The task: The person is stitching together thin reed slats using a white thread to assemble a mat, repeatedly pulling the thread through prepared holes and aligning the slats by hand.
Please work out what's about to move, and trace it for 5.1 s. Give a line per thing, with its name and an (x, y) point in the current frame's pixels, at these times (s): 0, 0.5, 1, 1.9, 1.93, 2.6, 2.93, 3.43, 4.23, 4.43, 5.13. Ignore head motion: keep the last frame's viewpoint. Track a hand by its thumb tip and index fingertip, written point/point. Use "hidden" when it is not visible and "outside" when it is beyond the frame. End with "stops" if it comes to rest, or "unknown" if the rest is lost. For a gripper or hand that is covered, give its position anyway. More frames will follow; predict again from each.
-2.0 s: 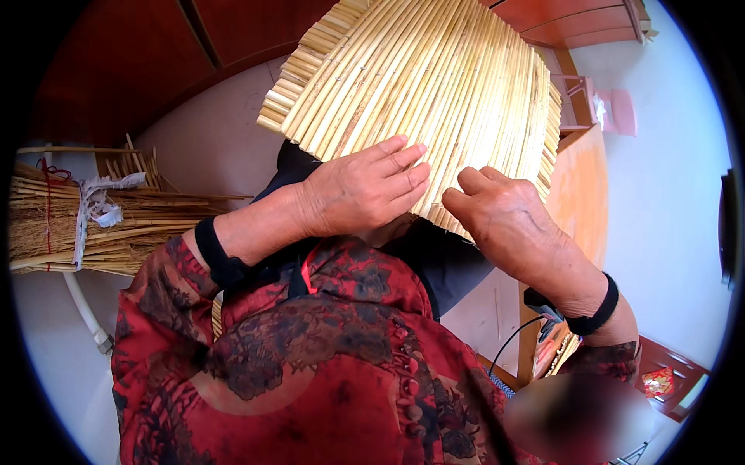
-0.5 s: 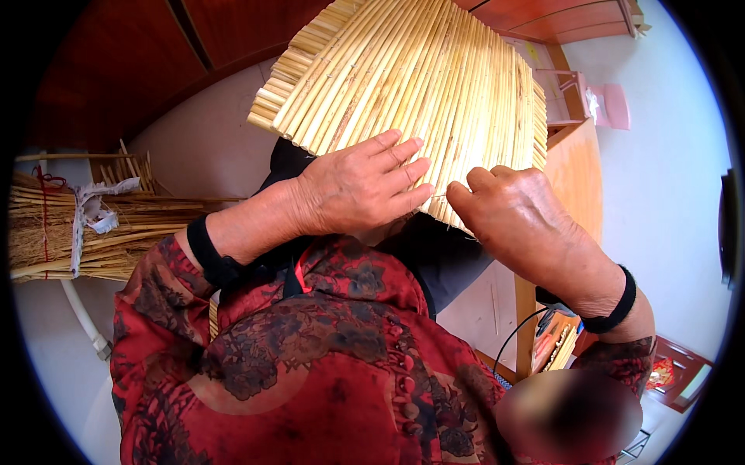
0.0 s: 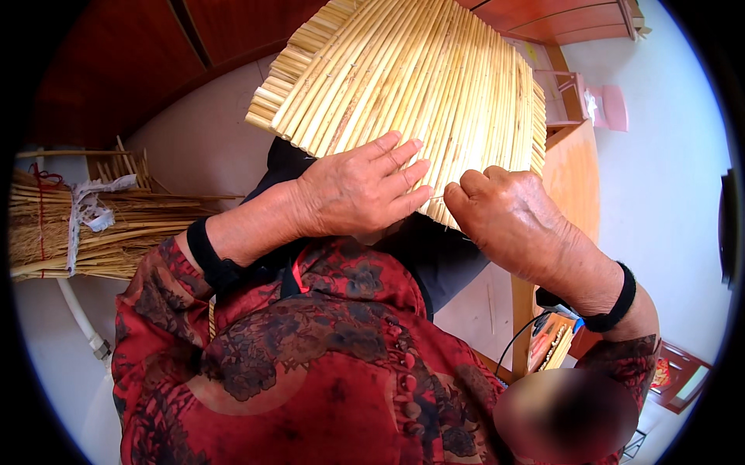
reed slat mat: (411, 95) (409, 97) (408, 100) (453, 109) (460, 107) (442, 155) (446, 141) (455, 132) (453, 130) (452, 131) (462, 140)
white thread with needle: (439, 198) (434, 199) (433, 201) (513, 137) (515, 138) (467, 158) (474, 145) (463, 134) (461, 140) (459, 143) (473, 157)
left hand: (399, 204)/(422, 185) (398, 204)/(418, 185) (397, 204)/(416, 186) (445, 102)/(474, 111) (448, 103)/(474, 112) (438, 119)/(447, 125) (433, 107)/(468, 120) (448, 130)/(486, 129) (434, 139)/(485, 127) (435, 138)/(484, 125) (462, 126)/(485, 123)
right hand: (470, 215)/(471, 208) (463, 216)/(467, 209) (460, 216)/(463, 208) (538, 210)/(546, 148) (521, 231)/(534, 164) (432, 207)/(445, 176) (481, 173)/(483, 156) (468, 148)/(472, 139) (465, 149)/(466, 140) (462, 147)/(466, 140) (480, 160)/(473, 151)

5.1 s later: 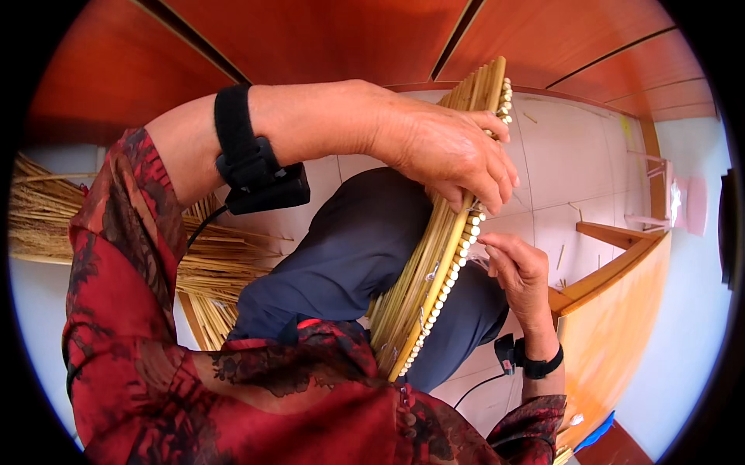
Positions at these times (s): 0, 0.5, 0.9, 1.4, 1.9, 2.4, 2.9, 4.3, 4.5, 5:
white thread with needle: (477, 246) (478, 242) (480, 245) (479, 243) (480, 244) (478, 245) hidden (434, 217) (427, 214) (465, 227)
left hand: (456, 209)/(490, 212) (452, 209)/(477, 209) (458, 205)/(475, 203) (460, 205)/(467, 201) (461, 208)/(470, 204) (460, 208)/(470, 205) (459, 205)/(471, 204) (450, 203)/(476, 202) (450, 205)/(475, 201) (439, 187)/(462, 178)
right hand: (485, 252)/(479, 239) (488, 250)/(482, 234) (489, 250)/(485, 236) (487, 249)/(481, 233) (485, 248)/(479, 234) (483, 249)/(478, 236) (481, 248)/(476, 235) (465, 236)/(477, 233) (467, 235)/(474, 229) (501, 261)/(520, 230)

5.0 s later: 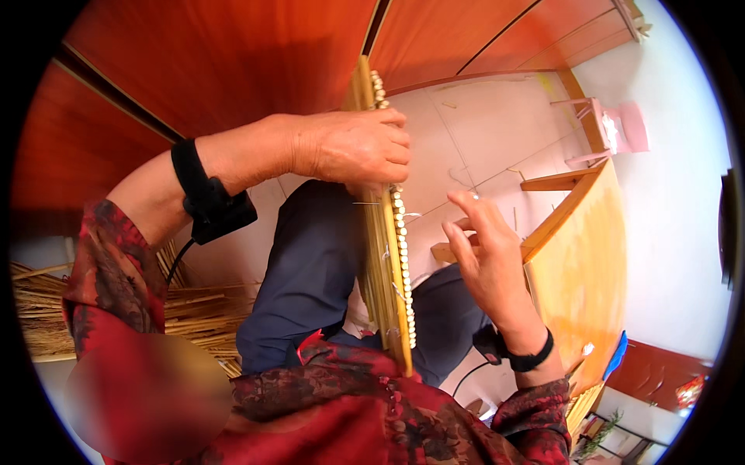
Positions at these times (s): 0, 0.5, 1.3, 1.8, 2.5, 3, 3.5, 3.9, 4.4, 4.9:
reed slat mat: (382, 219) (404, 173) (390, 176) (392, 193) (439, 234) (431, 213) (437, 214) (446, 226) stops
white thread with needle: (405, 216) (431, 166) (648, 193) (498, 225) (474, 287) (522, 276) (473, 283) (472, 304) (489, 317) (492, 319)
left hand: (373, 191)/(390, 177) (407, 146)/(406, 121) (405, 104)/(374, 88) (395, 163)/(375, 149) (428, 233)/(425, 217) (434, 196)/(441, 169) (441, 197)/(435, 184) (437, 219)/(441, 200) (443, 216)/(448, 192) (440, 219)/(447, 197)
right hand: (445, 234)/(452, 202) (459, 225)/(469, 214) (651, 207)/(649, 209) (605, 347)/(600, 345) (429, 239)/(428, 236) (561, 337)/(558, 334) (508, 340)/(521, 329) (431, 248)/(431, 241) (503, 245)/(484, 247) (502, 259)/(480, 262)

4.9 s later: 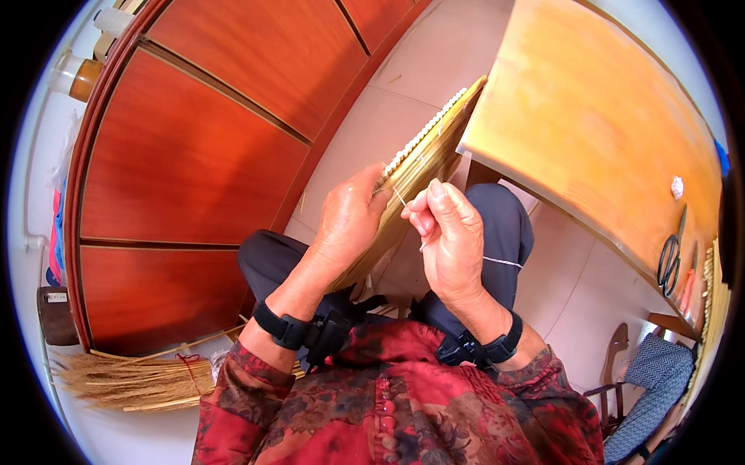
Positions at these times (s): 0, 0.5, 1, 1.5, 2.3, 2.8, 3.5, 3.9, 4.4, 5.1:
reed slat mat: (398, 192) (399, 187) (400, 198) (393, 183) (371, 171) (364, 168) (384, 179) (395, 204) stops
white thread with needle: (487, 259) (495, 259) (438, 225) (514, 224) (516, 275) (528, 270) (561, 274) (551, 291) (459, 242) (462, 241)
left hand: (386, 191)/(381, 167) (390, 190)/(389, 169) (389, 186)/(387, 167) (361, 155)/(369, 141) (328, 148)/(339, 134) (322, 148)/(334, 133) (330, 160)/(340, 144) (342, 181)/(351, 166) (346, 177)/(356, 163) (348, 174)/(356, 156)
right hand: (442, 184)/(416, 207) (454, 181)/(430, 201) (461, 193)/(443, 201) (614, 316)/(606, 319) (626, 403)/(620, 407) (642, 408)/(639, 411) unknown

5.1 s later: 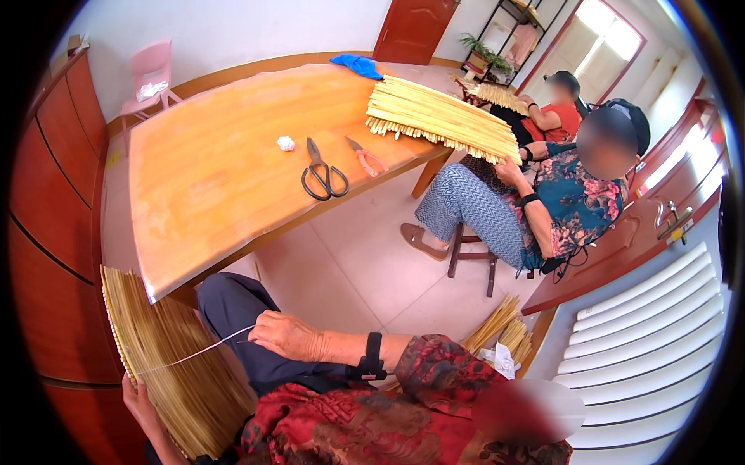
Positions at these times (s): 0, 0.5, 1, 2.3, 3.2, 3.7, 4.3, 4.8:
reed slat mat: (175, 366) (171, 367) (172, 358) (165, 363) stops
white thread with needle: (209, 348) (224, 337) stops
left hand: (139, 380)/(132, 366) (136, 381)/(130, 366) (133, 376)/(129, 362) (124, 381)/(124, 375) (121, 383)/(116, 375) unknown
right hand: (257, 344)/(253, 339) (280, 365)/(278, 364) (428, 197)/(422, 184) (473, 212)/(474, 203) (485, 180)/(485, 182) (491, 192)/(490, 187) (484, 209)/(493, 192) (465, 214)/(461, 212)

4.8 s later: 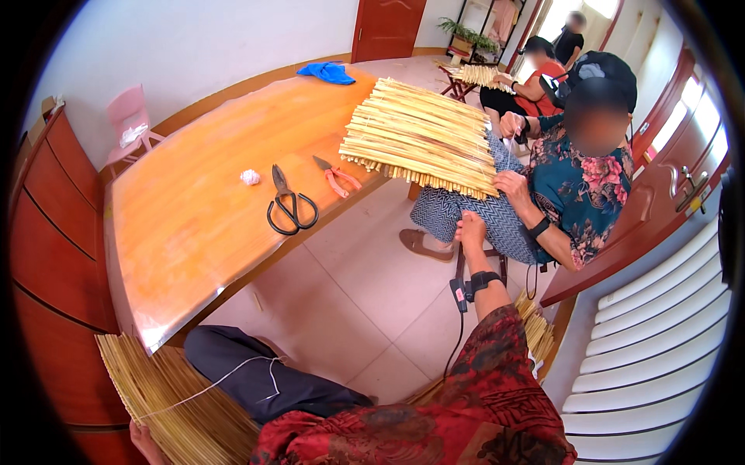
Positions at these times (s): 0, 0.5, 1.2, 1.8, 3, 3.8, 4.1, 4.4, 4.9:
reed slat mat: (175, 405) (176, 401) (176, 402) (178, 406) (171, 406) (180, 409) (188, 411) (190, 412) (193, 415)
white thread with needle: (227, 374) (227, 374) (227, 374) (227, 374) (212, 385) (186, 418) (261, 358) (282, 353) (311, 348)
left hand: (142, 423)/(143, 418) (144, 422)/(143, 419) (146, 425)/(141, 418) (146, 426)/(141, 415) (169, 426)/(158, 414) (171, 439)/(154, 424) (164, 439)/(152, 425) stops
right hand: (464, 214)/(459, 212) (473, 203)/(480, 188) (474, 206)/(484, 189) (478, 206)/(490, 189) (207, 422)/(211, 424) (192, 418)/(199, 422) (302, 321)/(307, 327) (389, 276)/(391, 278) (464, 236)/(466, 237)

